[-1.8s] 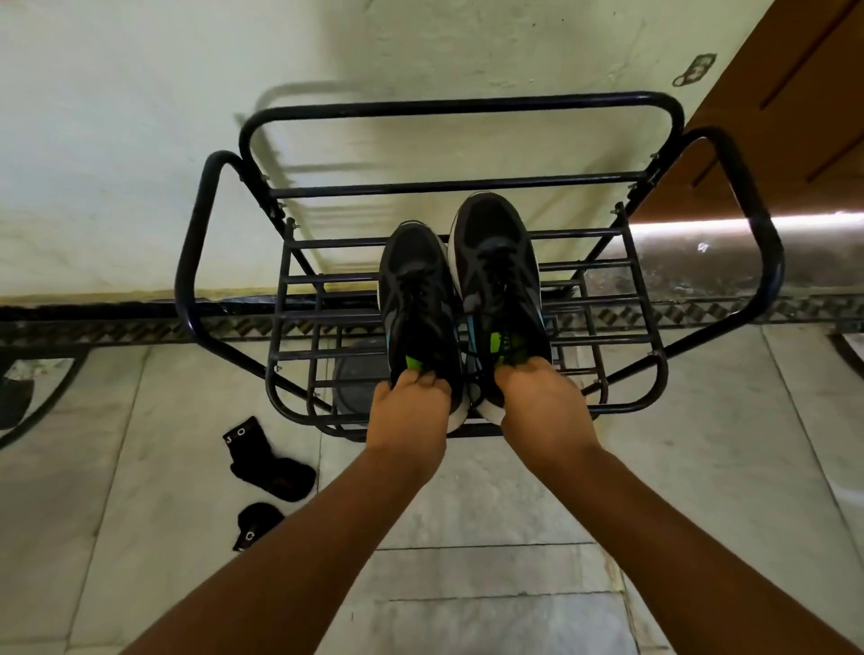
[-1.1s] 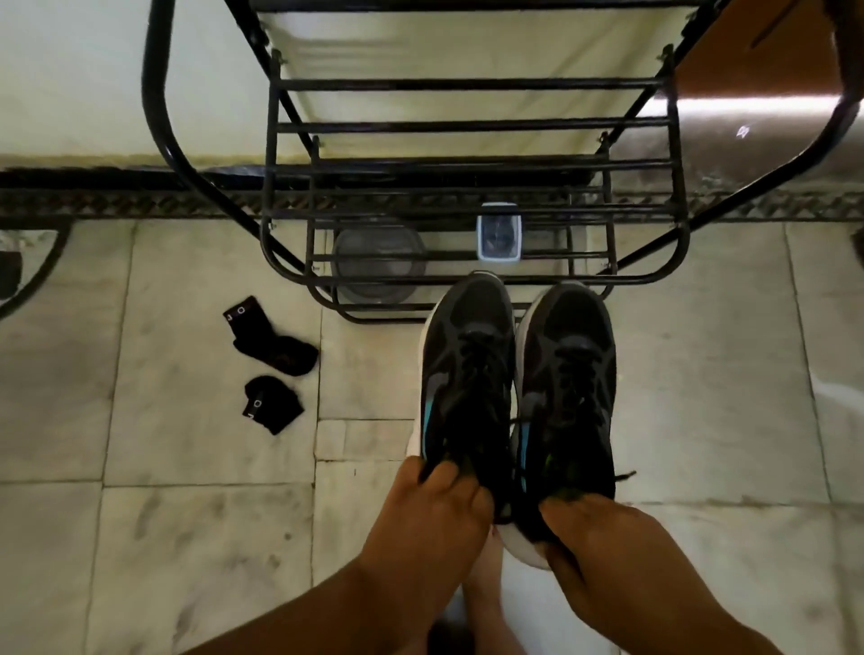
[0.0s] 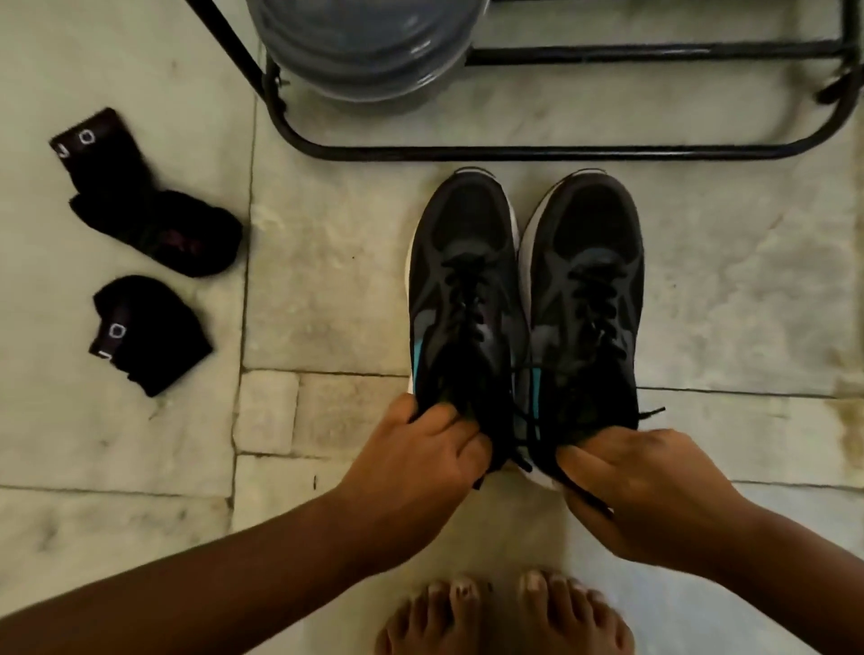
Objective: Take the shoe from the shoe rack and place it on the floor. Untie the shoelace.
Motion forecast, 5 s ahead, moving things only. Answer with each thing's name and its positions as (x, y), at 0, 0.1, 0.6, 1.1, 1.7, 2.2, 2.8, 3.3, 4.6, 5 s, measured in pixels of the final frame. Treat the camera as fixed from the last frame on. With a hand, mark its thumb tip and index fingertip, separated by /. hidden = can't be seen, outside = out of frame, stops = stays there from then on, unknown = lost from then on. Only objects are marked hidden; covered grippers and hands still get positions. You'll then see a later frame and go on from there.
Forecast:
black sneaker with white sole: (463, 313) (463, 317) (460, 338) (450, 400) (447, 387) (437, 381) (435, 395) stops
black sneaker with white sole: (583, 321) (580, 326) (585, 373) (588, 438) (582, 467) (621, 574) (608, 534) (609, 548) (603, 526) (603, 512)
black shoelace: (594, 311) (594, 311) (594, 311) (594, 311) (594, 311) (631, 419) (583, 363) (598, 429) (566, 367) (570, 374)
left hand: (451, 469)/(476, 452) (451, 476)/(476, 456) (458, 447)/(488, 410) (492, 515)/(488, 460) (495, 533)/(496, 460) (467, 506)/(460, 437) (511, 547)/(558, 487) (537, 552)/(536, 491) (514, 553)/(538, 472) (501, 550)/(527, 467)
right hand: (566, 491)/(563, 483) (566, 498)/(557, 480) (548, 474)/(549, 452) (566, 522)/(568, 488) (591, 490)/(571, 417) (761, 528)/(740, 558) (601, 431)/(599, 366) (617, 529)/(616, 539) (600, 433)/(587, 433) (601, 451)/(597, 466)

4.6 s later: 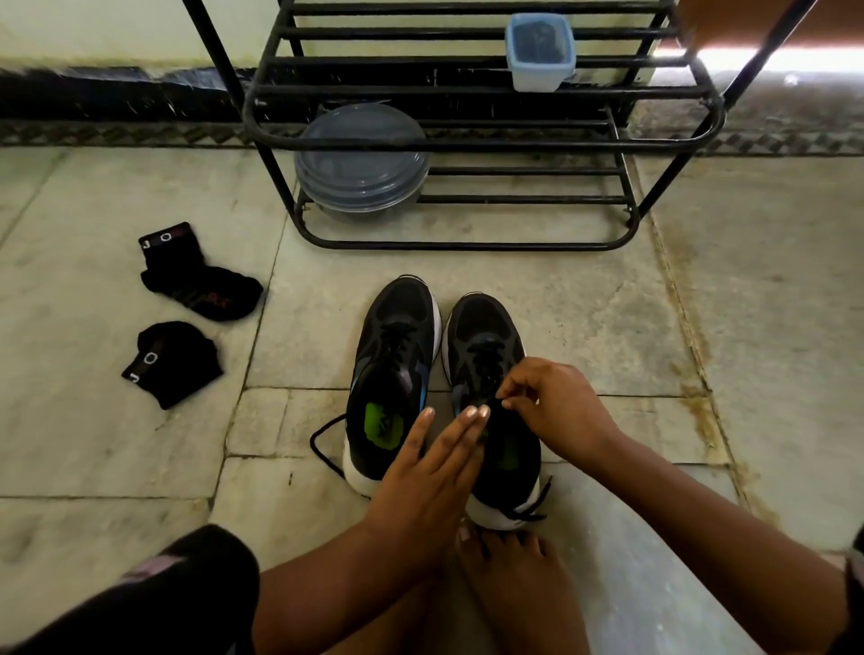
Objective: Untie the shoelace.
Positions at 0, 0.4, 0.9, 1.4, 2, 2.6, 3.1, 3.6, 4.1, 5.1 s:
black shoelace: (494, 385) (497, 388) (546, 372) (544, 386) (498, 371) (509, 377) (505, 369) (493, 370) stops
left hand: (456, 520)/(468, 435) (447, 525)/(461, 437) (454, 521)/(467, 440) (452, 525)/(472, 449) (447, 527)/(469, 449) (439, 500)/(469, 425) (451, 497)/(469, 427) (458, 493)/(473, 427) (430, 517)/(469, 428) (434, 512)/(470, 417)
right hand: (504, 391)/(496, 394) (507, 405)/(504, 414) (606, 282)/(600, 328) (557, 323)/(587, 340) (495, 399)/(475, 380) (519, 366)/(512, 378) (511, 350)/(506, 359) (480, 395)/(472, 380) (492, 358)/(486, 355) (502, 389)/(503, 371)

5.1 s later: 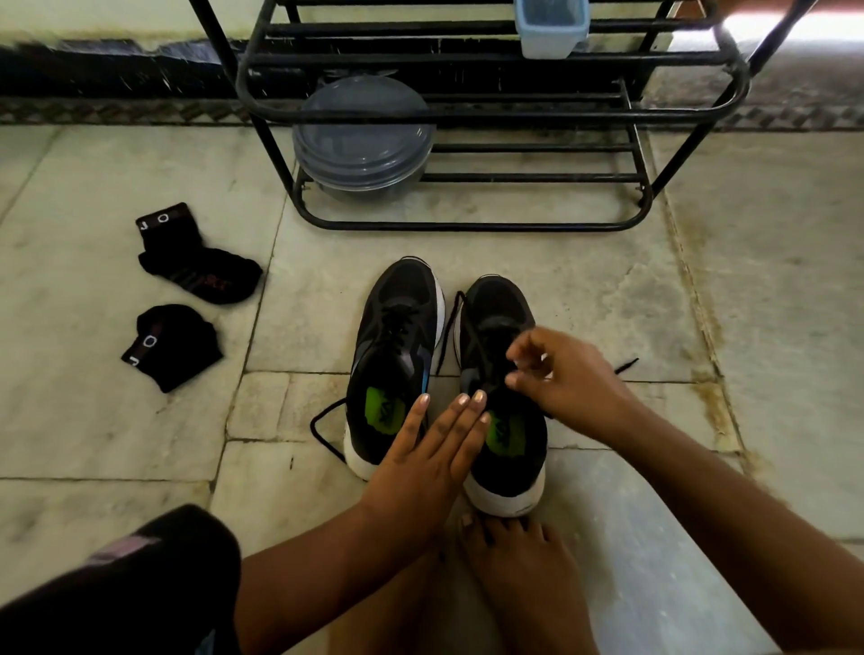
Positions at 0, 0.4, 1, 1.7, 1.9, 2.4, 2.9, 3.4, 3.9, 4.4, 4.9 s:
black shoelace: (498, 351) (503, 349) (502, 347) (514, 355) (506, 356) (505, 355) (499, 359) (504, 353) (503, 344) (499, 351) (511, 337)
left hand: (436, 497)/(474, 402) (464, 463)/(494, 393) (457, 447)/(474, 384) (459, 445)/(485, 389) (455, 449)/(470, 383) (459, 446)/(474, 387) (458, 446)/(476, 387) (449, 444)/(475, 387) (456, 451)/(482, 391) stops
right hand: (506, 373)/(507, 356) (514, 384)/(515, 368) (509, 415)/(511, 395) (534, 329)/(536, 360) (518, 362)/(511, 355) (516, 363)/(510, 363) (503, 360)/(500, 366) (516, 354)/(510, 364) (519, 312)/(521, 333) (537, 376)/(507, 370) (518, 354)/(519, 337)

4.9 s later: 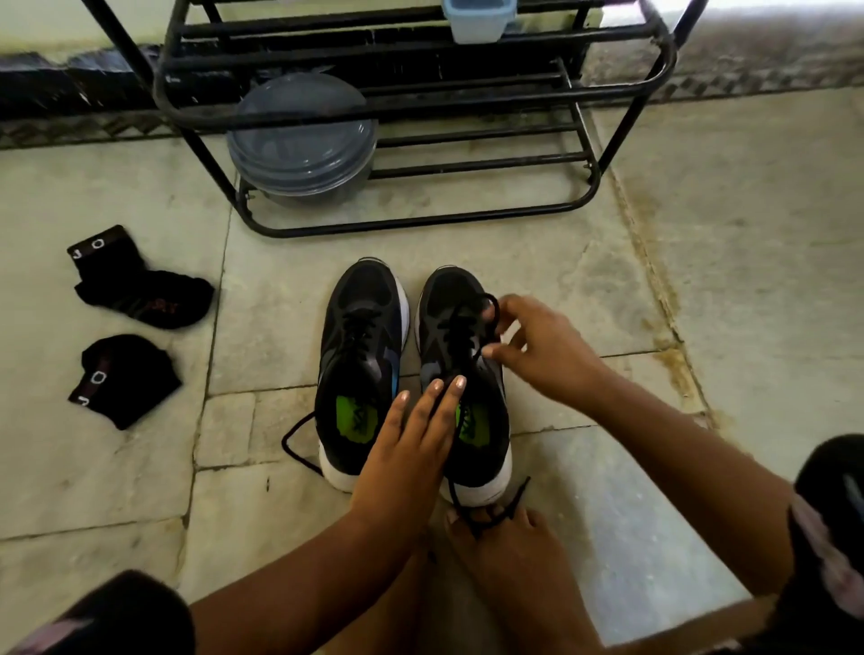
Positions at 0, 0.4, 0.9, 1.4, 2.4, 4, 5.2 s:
black shoelace: (475, 328) (459, 343) (470, 339) (460, 346) (463, 349) (444, 340) (470, 324)
left hand: (435, 444)/(457, 386) (430, 475)/(450, 402) (417, 492)/(445, 422) (369, 431)/(388, 385) (453, 345)/(452, 353) (425, 377)/(411, 387) (412, 382)/(409, 390)
right hand: (484, 344)/(483, 327) (473, 357)/(468, 345) (477, 381)/(500, 343) (473, 397)/(481, 342) (473, 406)/(492, 338) (455, 365)/(461, 341) (503, 260)/(513, 270)

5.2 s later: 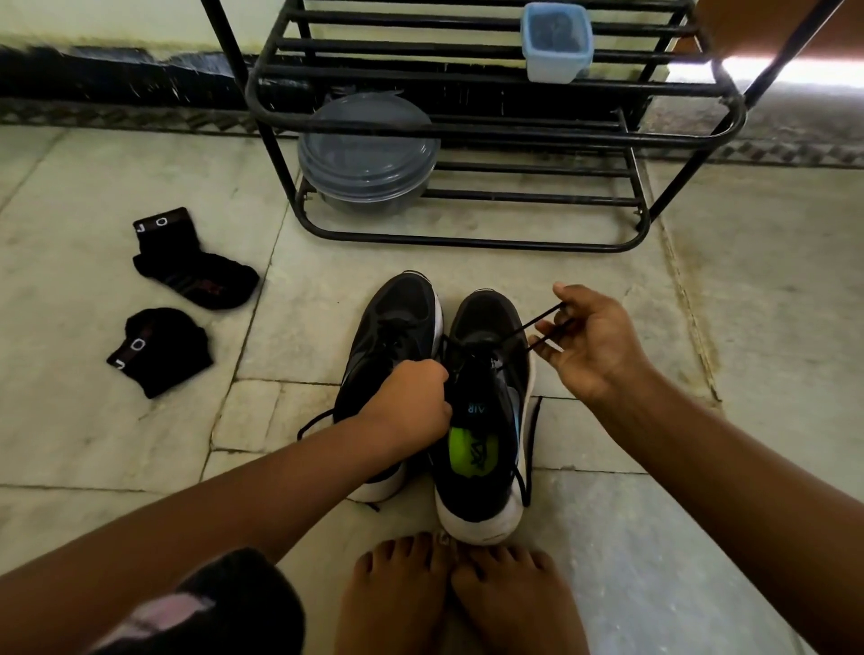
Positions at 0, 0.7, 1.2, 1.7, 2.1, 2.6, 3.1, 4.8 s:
black shoelace: (513, 343) (506, 352) (505, 359) (505, 359) (499, 370) (507, 372) (495, 358) (496, 351)
left hand: (439, 397)/(436, 404) (434, 397)/(428, 402) (440, 398)/(435, 406) (465, 391)/(477, 365) (479, 372)/(475, 380) (484, 367)/(490, 379) (457, 298)/(450, 304) (458, 408)/(484, 349)
right hand: (549, 289)/(558, 299) (531, 333)/(534, 346) (468, 387)/(503, 372) (496, 399)/(508, 394) (509, 394)/(523, 407) (512, 403)/(518, 413) stops

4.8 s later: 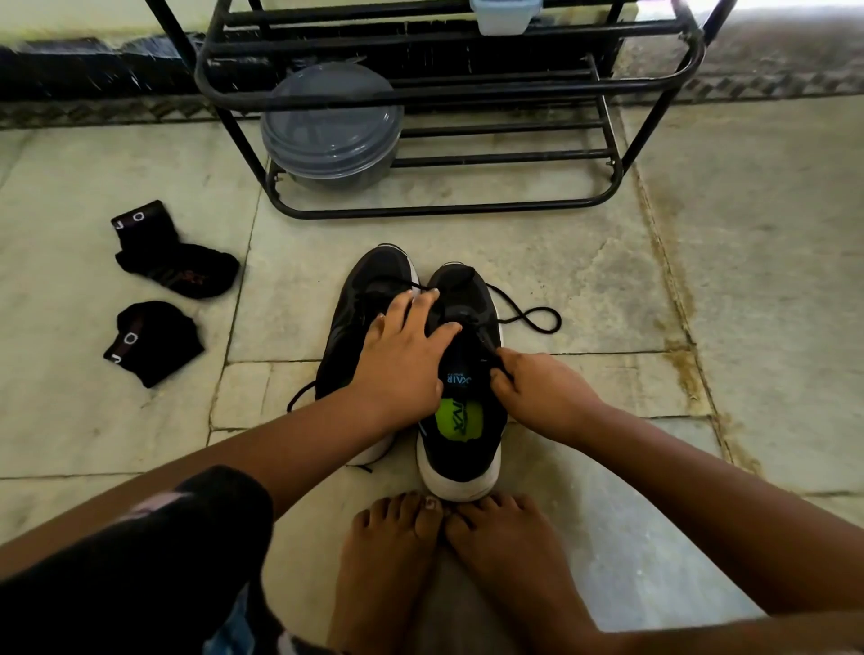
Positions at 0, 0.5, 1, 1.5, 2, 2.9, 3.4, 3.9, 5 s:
black shoelace: (462, 313) (463, 329) (396, 315) (428, 431) (427, 393) (458, 341) (463, 332) (482, 317) (480, 330)
left hand: (436, 372)/(457, 313) (474, 354)/(467, 359) (402, 529)/(404, 516) (438, 387)/(428, 430) (409, 532)/(411, 517) (450, 390)/(438, 356) (444, 394)/(438, 325) (425, 401)/(438, 330) unknown
right hand: (488, 365)/(495, 377) (488, 367)/(495, 373) (484, 367)/(496, 378) (483, 366)/(493, 375) (485, 367)/(495, 377) (476, 359)/(472, 316) (478, 368)/(462, 330) (504, 276)/(503, 327) (491, 329)/(484, 319)

